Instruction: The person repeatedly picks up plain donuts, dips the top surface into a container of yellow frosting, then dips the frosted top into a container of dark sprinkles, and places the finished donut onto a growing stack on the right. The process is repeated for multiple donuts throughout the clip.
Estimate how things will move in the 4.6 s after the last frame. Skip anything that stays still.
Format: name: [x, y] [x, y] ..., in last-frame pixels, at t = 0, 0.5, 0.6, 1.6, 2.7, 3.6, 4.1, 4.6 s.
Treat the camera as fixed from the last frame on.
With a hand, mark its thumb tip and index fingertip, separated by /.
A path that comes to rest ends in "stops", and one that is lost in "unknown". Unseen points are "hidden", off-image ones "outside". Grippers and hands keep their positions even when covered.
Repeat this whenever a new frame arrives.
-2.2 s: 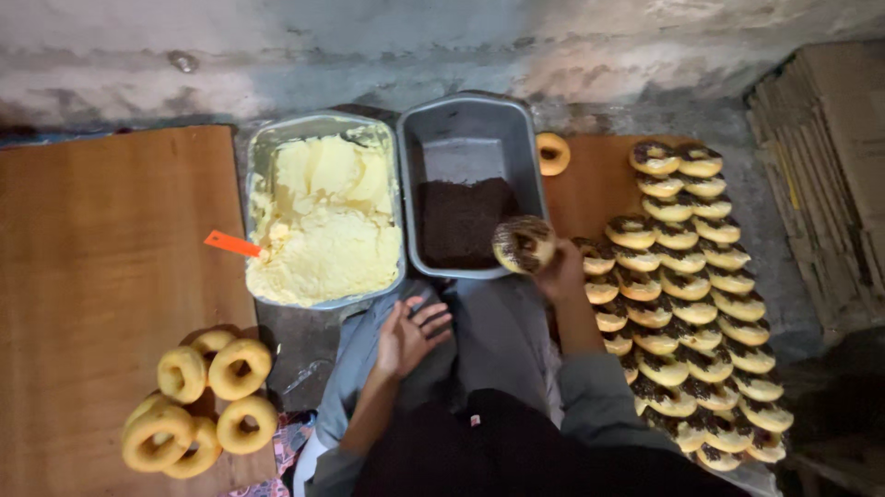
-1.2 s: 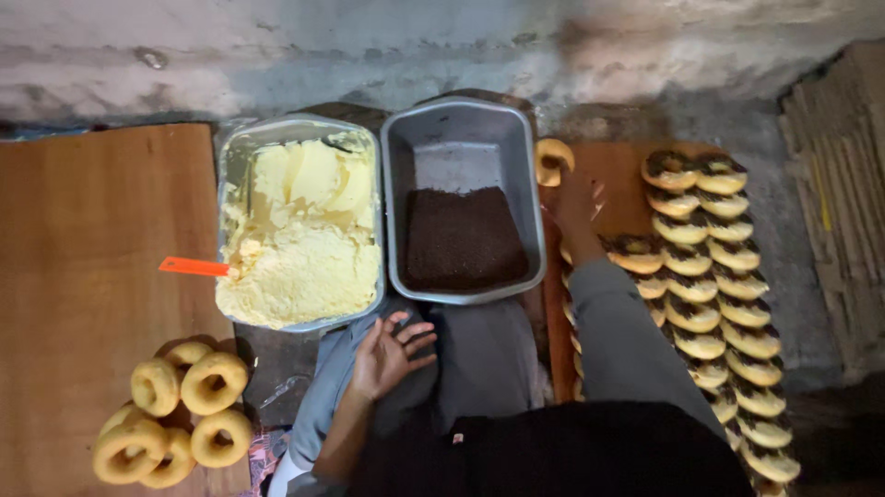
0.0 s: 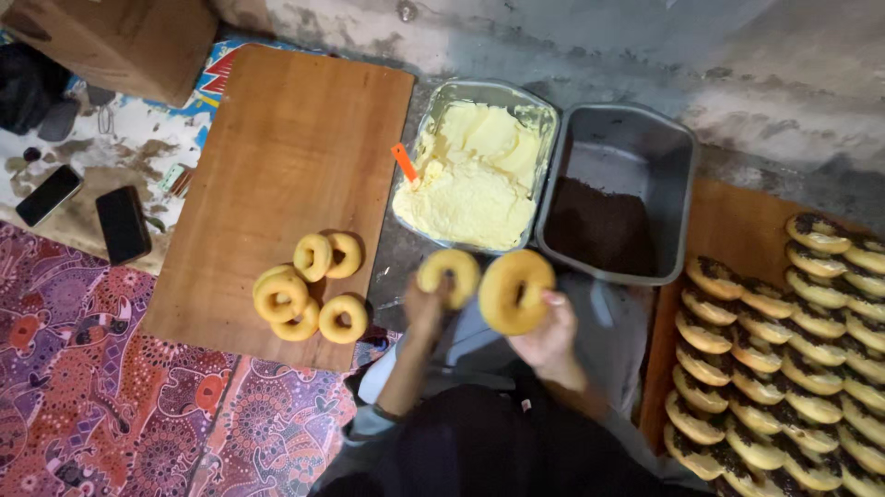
ring donut: [517, 291] [474, 291] [449, 290] [437, 243] [504, 236] [604, 241] [775, 279] [765, 279]
ring donut: [448, 277] [452, 294] [428, 284] [419, 272] [470, 274] [506, 302] [501, 299] [522, 300]
left hand: [443, 275]/[436, 270] [434, 281]/[463, 274] [415, 282]/[431, 274] [396, 266]/[422, 255] [435, 262]/[465, 251] [473, 289]/[499, 286] [468, 285]/[496, 282] [491, 288]/[514, 288]
right hand: [547, 294]/[522, 270] [480, 280]/[483, 262] [449, 289]/[452, 268] [439, 269]/[428, 254] [485, 263]/[493, 233] [613, 242]/[610, 228] [797, 289]/[809, 280] [762, 282]/[779, 273]

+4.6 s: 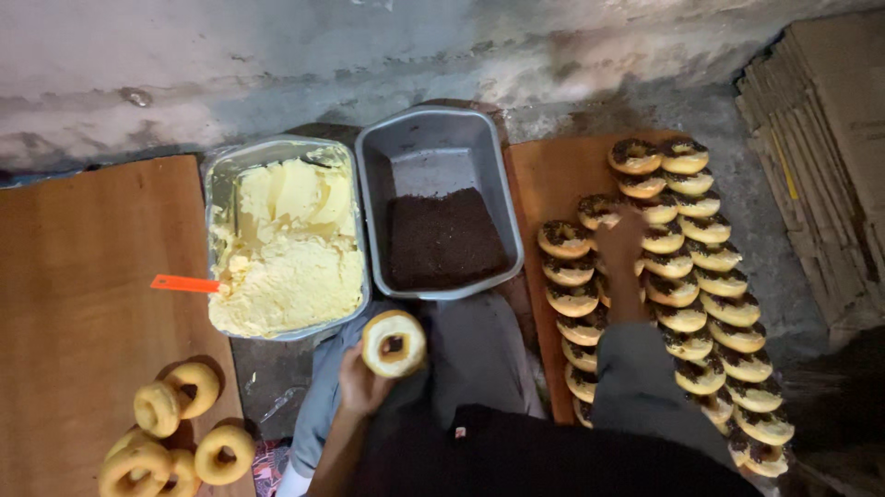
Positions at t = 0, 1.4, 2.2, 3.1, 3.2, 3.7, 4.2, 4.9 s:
ring donut: [393, 344] [595, 202] [576, 209] stops
ring donut: [224, 454] [224, 454] [225, 452] [186, 400] [248, 392] [276, 395] [245, 380] [289, 301]
ring donut: [156, 410] [156, 410] [156, 410] [148, 415] [228, 369] [260, 395] [265, 390] [284, 369]
left hand: [360, 344]/[384, 332] [257, 414]/[254, 411] [228, 455]/[231, 467] [202, 385]/[187, 383] [259, 387]/[247, 377] [236, 393]/[272, 364] [235, 376]/[268, 349] [250, 369]/[282, 347]
right hand: [598, 223]/[609, 209] [620, 207]/[624, 195] [587, 249]/[595, 237] [422, 336]/[422, 317] [386, 357]/[385, 327] [303, 402]/[285, 377] [286, 375]/[266, 362] [297, 323]/[281, 308]

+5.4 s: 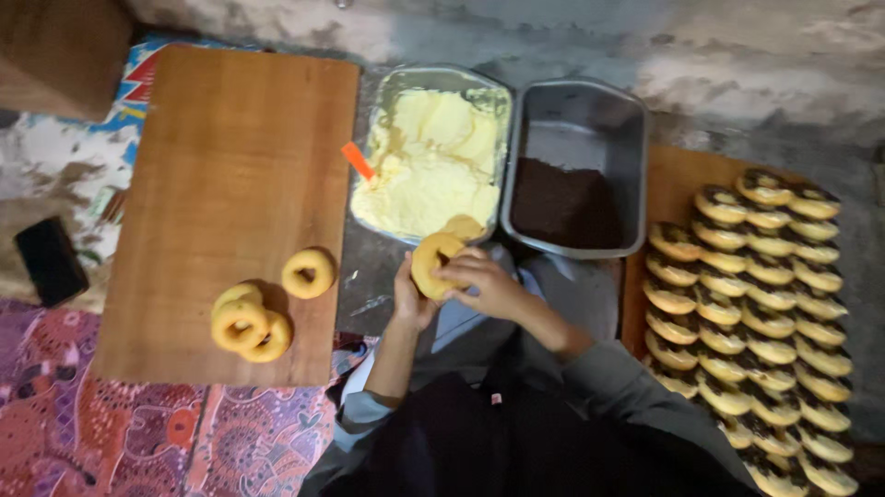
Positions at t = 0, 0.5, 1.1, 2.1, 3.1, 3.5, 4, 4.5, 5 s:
ring donut: [441, 265] [541, 205] [598, 231] [723, 215] stops
ring donut: [423, 273] [475, 268] [497, 289] [550, 297] [683, 229] [687, 195] [672, 203] stops
ring donut: [239, 326] [239, 326] [239, 326] [239, 326] [239, 326] [239, 326] [239, 326] [232, 318] [388, 309]
ring donut: [238, 300] [238, 300] [238, 300] [238, 300] [238, 300] [238, 300] [238, 300] [245, 303] [380, 280]
left hand: [404, 255]/[435, 253] [444, 256]/[470, 251] [460, 278]/[481, 287] [519, 269]/[532, 274] [427, 274]/[452, 277] [267, 346]/[276, 344] [211, 353]/[194, 369] [226, 311]/[209, 326] [377, 308]/[359, 284]
right hand: [456, 281]/[448, 257] [544, 223]/[543, 203] [622, 233]/[612, 218] [569, 272]/[547, 264] [699, 246]/[689, 232] [696, 201]/[707, 195] [664, 264]/[679, 265] [631, 305]/[637, 301] [498, 312]/[502, 284]

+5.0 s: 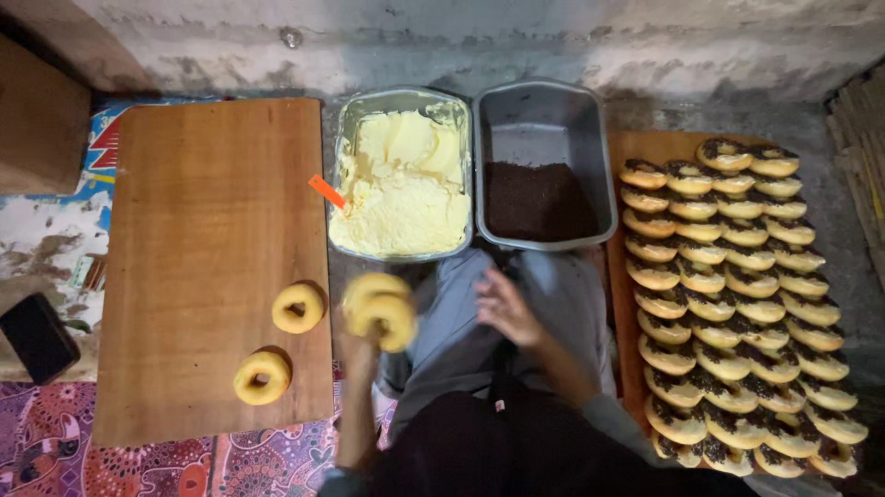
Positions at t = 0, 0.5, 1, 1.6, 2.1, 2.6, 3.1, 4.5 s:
ring donut: [383, 322] [396, 293] [380, 283] [418, 228] [414, 249] [459, 257] [528, 217] [683, 166]
ring donut: [371, 294] [391, 316] [375, 303] [393, 288] [400, 289] [419, 275] [470, 305] [499, 304]
left hand: [372, 323]/[351, 302] [366, 295]/[385, 284] [347, 291]/[373, 277] [365, 295]/[387, 278] [361, 285]/[393, 267] [385, 266]/[418, 252] [437, 293]/[463, 286] [480, 274]/[507, 282]
right hand: [492, 308]/[491, 280] [410, 318]/[395, 288] [393, 299]/[376, 279] [404, 263]/[395, 242] [416, 284]/[405, 261] [475, 278]/[460, 249] [529, 220]/[524, 207] [576, 259]/[564, 233]

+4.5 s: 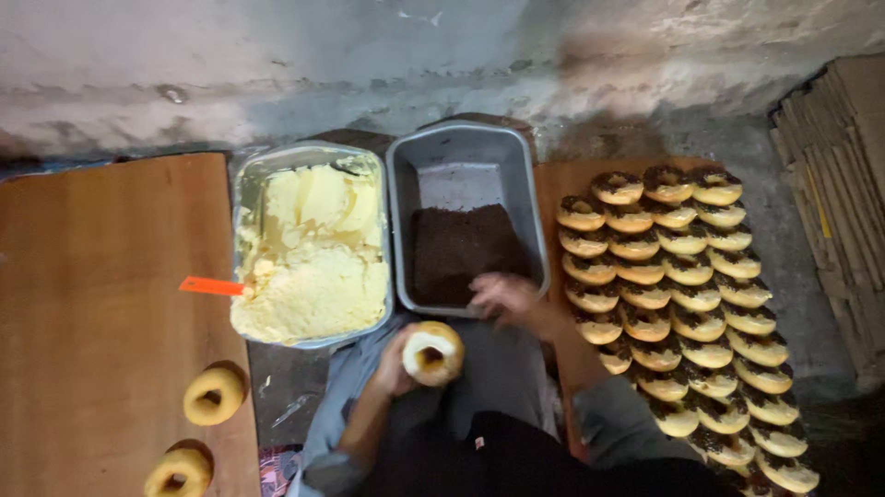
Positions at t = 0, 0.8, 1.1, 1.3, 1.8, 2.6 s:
ring donut: [431, 353] [460, 262] [519, 276] [578, 260] [579, 177] [579, 183]
left hand: [409, 324]/[439, 330] [413, 300]/[444, 321] [413, 297]/[445, 318] [411, 295]/[446, 317] [409, 294]/[451, 320] [410, 292]/[454, 320]
right hand: [501, 310]/[489, 281] [467, 269]/[463, 255] [547, 272]/[532, 259] [605, 263]/[598, 250] [596, 174]/[602, 169] [611, 193]/[652, 164]

